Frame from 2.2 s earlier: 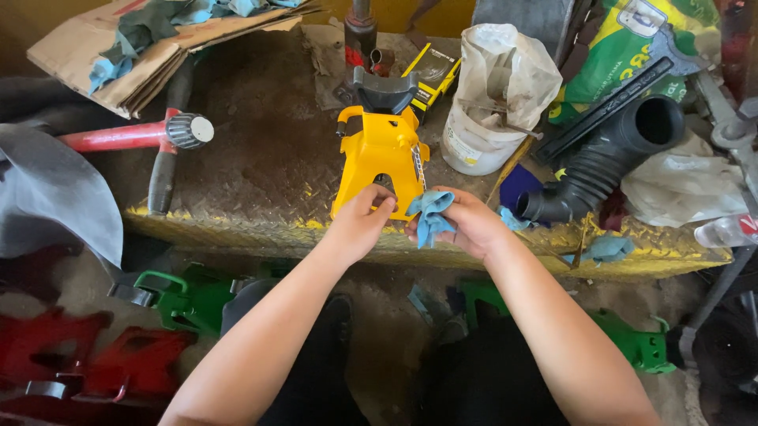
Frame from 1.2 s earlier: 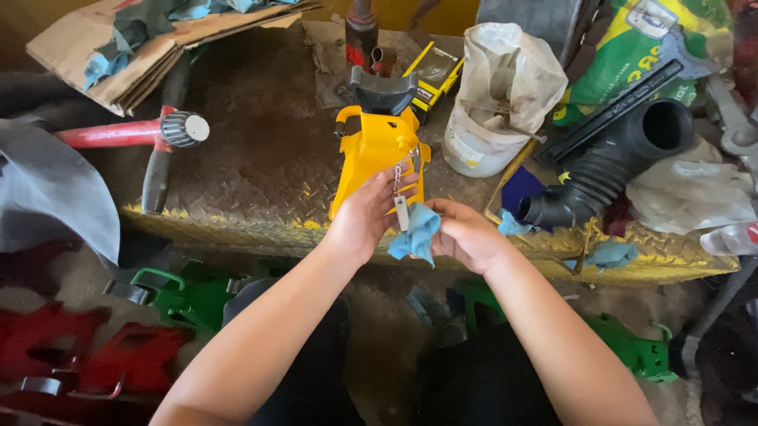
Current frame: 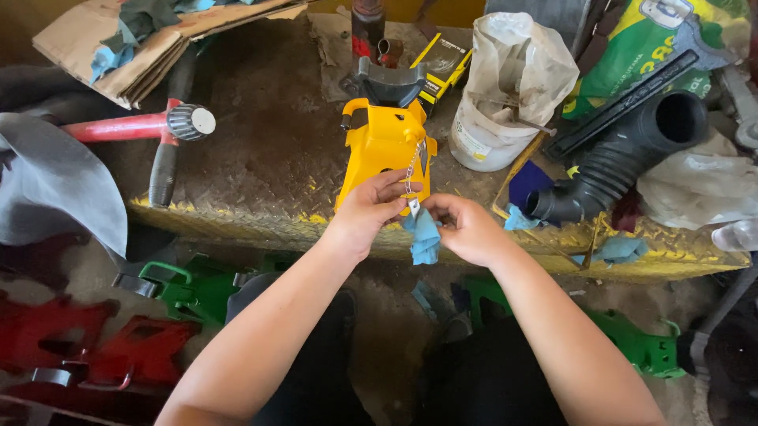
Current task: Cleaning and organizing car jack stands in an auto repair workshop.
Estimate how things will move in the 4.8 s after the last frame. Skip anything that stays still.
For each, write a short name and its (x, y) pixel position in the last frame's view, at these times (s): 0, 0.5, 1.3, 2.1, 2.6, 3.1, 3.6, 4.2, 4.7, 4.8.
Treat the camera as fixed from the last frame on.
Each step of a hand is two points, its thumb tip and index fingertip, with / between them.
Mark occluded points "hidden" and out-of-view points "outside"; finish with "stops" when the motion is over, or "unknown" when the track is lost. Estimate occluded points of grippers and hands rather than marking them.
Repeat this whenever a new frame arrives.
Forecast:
left hand: (403, 203)/(409, 173) (403, 202)/(406, 169) (403, 202)/(404, 160) (407, 202)/(408, 182) (407, 208)/(408, 191) (404, 206)/(406, 188) stops
right hand: (428, 234)/(416, 217) (430, 224)/(420, 221) (431, 222)/(421, 221) (430, 237)/(422, 221) (428, 240)/(427, 232) (426, 225)/(415, 219) (425, 223)/(415, 219) (423, 220)/(413, 220) (419, 225)/(408, 219) (420, 227)/(410, 220)

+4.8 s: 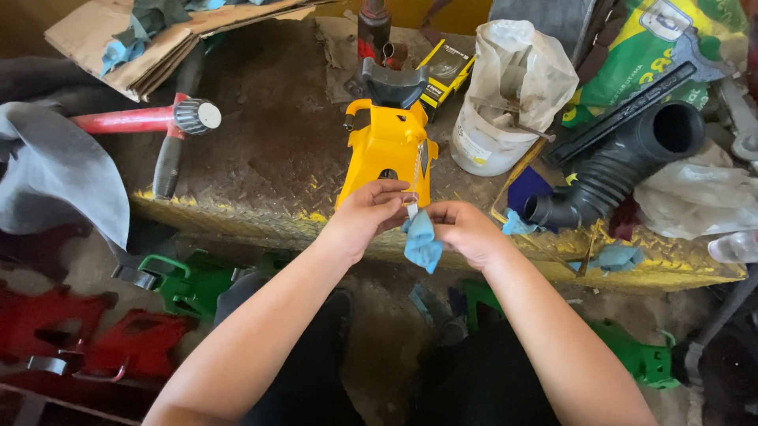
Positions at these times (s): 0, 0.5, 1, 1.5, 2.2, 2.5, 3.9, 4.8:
blue cleaning cloth: (422, 240) (415, 240) (425, 255) (424, 262) (428, 263) (419, 243) (421, 257) (415, 245)
metal locking pin on a chain: (412, 212) (410, 213) (416, 224) (415, 228) (411, 231) (414, 215) (415, 223) (417, 212)
left hand: (397, 202)/(406, 188) (407, 213)/(407, 195) (407, 216)/(408, 194) (408, 219)/(414, 203) stops
right hand: (424, 230)/(413, 224) (419, 226)/(412, 231) (427, 251)/(418, 236) (425, 256)/(416, 248) (427, 252)/(419, 248) (426, 221)/(417, 236) (416, 249)/(422, 243) (424, 216)/(421, 238)

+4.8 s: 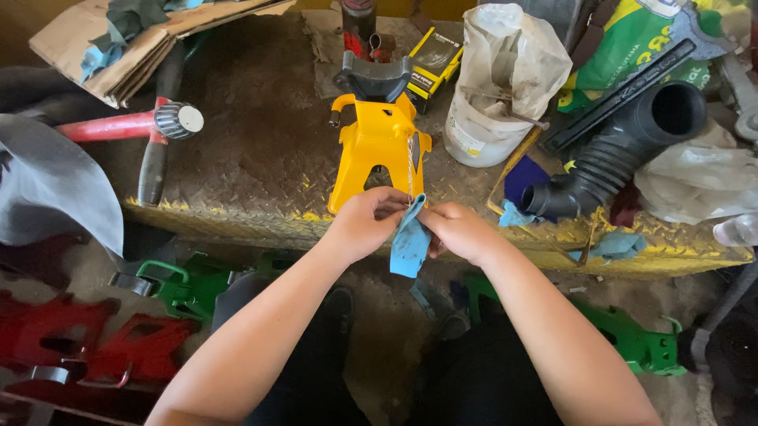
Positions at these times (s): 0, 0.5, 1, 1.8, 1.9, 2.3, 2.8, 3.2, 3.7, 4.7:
left hand: (406, 215)/(409, 203) (404, 215)/(408, 199) (401, 213)/(416, 196) (397, 201)/(405, 203) (398, 203)/(406, 202) (402, 210)/(407, 198) (399, 210)/(405, 199) (398, 214)/(403, 199) (400, 212)/(407, 199) (399, 207)/(407, 199)
right hand: (417, 211)/(416, 233) (409, 245)/(409, 234) (410, 243)/(415, 233) (409, 208)/(417, 226) (409, 216)/(418, 225) (412, 235)/(414, 227) (415, 213)/(418, 216) (406, 243)/(410, 242) (403, 246)/(414, 239) (408, 231)/(420, 236)

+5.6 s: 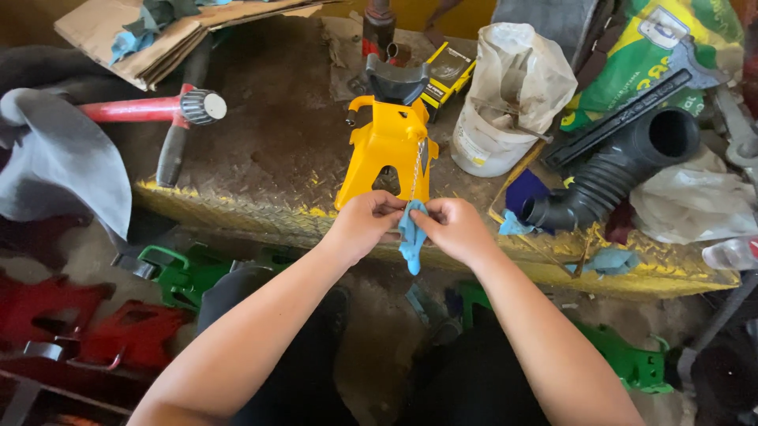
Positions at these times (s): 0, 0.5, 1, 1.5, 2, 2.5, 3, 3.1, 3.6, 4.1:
blue cleaning cloth: (412, 235) (395, 246) (415, 246) (423, 229) (425, 239) (422, 237) (417, 233) (417, 233) (424, 229) (427, 231)
metal locking pin on a chain: (410, 206) (399, 215) (397, 215) (416, 211) (409, 217) (408, 215) (398, 213) (399, 215) (410, 218) (409, 213)
left hand: (401, 214)/(407, 210) (394, 222)/(401, 203) (392, 223)/(397, 211) (411, 228)/(414, 214) (407, 223)/(409, 211) (407, 222)/(403, 209) (402, 205)/(396, 196) (403, 207)/(397, 194) (403, 224)/(409, 212) (403, 221)/(406, 205)
right hand: (412, 217)/(415, 224) (398, 233)/(398, 236) (413, 235)/(414, 233) (422, 213)/(417, 212) (421, 225)/(411, 212) (420, 219)/(412, 205) (419, 220)/(410, 208) (419, 220)/(410, 208) (425, 215)/(417, 203) (427, 218)/(415, 199)

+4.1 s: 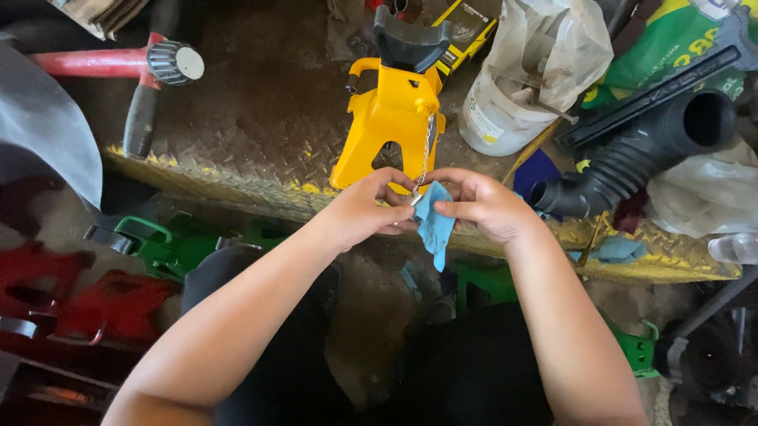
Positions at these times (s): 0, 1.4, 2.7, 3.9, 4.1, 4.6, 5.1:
blue cleaning cloth: (435, 221) (431, 225) (432, 220) (431, 219) (431, 220) (426, 226) (428, 240)
metal locking pin on a chain: (416, 200) (413, 205) (410, 193) (412, 197) (411, 199) (398, 201) (414, 212)
left hand: (409, 209)/(412, 190) (409, 215)/(413, 197) (408, 203)/(416, 185) (409, 208)/(412, 193) (410, 211)/(410, 193) (405, 212)/(404, 189) (418, 229)/(401, 186)
right hand: (436, 207)/(423, 183) (432, 213)/(417, 185) (435, 209)/(424, 186) (433, 208)/(422, 185) (434, 208)/(421, 185) (434, 214)/(414, 187) (428, 216)/(414, 199)

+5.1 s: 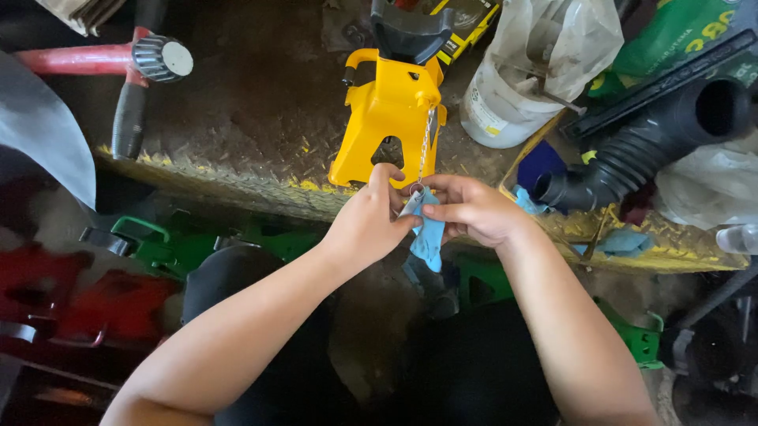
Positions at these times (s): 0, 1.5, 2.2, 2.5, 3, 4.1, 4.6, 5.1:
blue cleaning cloth: (428, 233) (455, 207) (459, 161) (446, 165) (444, 164) (432, 182) (432, 186) (437, 190)
metal locking pin on a chain: (412, 205) (450, 189) (450, 189) (450, 189) (449, 176) (437, 187) (432, 206) (430, 210)
left hand: (416, 223)/(398, 178) (354, 125)/(349, 108) (386, 163)/(381, 138) (394, 176)/(392, 155) (401, 181)/(396, 162) (412, 200)/(412, 176) (423, 208)/(422, 190) (423, 216)/(420, 204)
right hand: (427, 209)/(412, 191) (454, 189)/(459, 173) (473, 161)/(476, 142) (451, 171)/(460, 148) (436, 161)/(452, 148) (438, 175)/(433, 168) (438, 178)/(432, 171) (445, 182)/(440, 182)

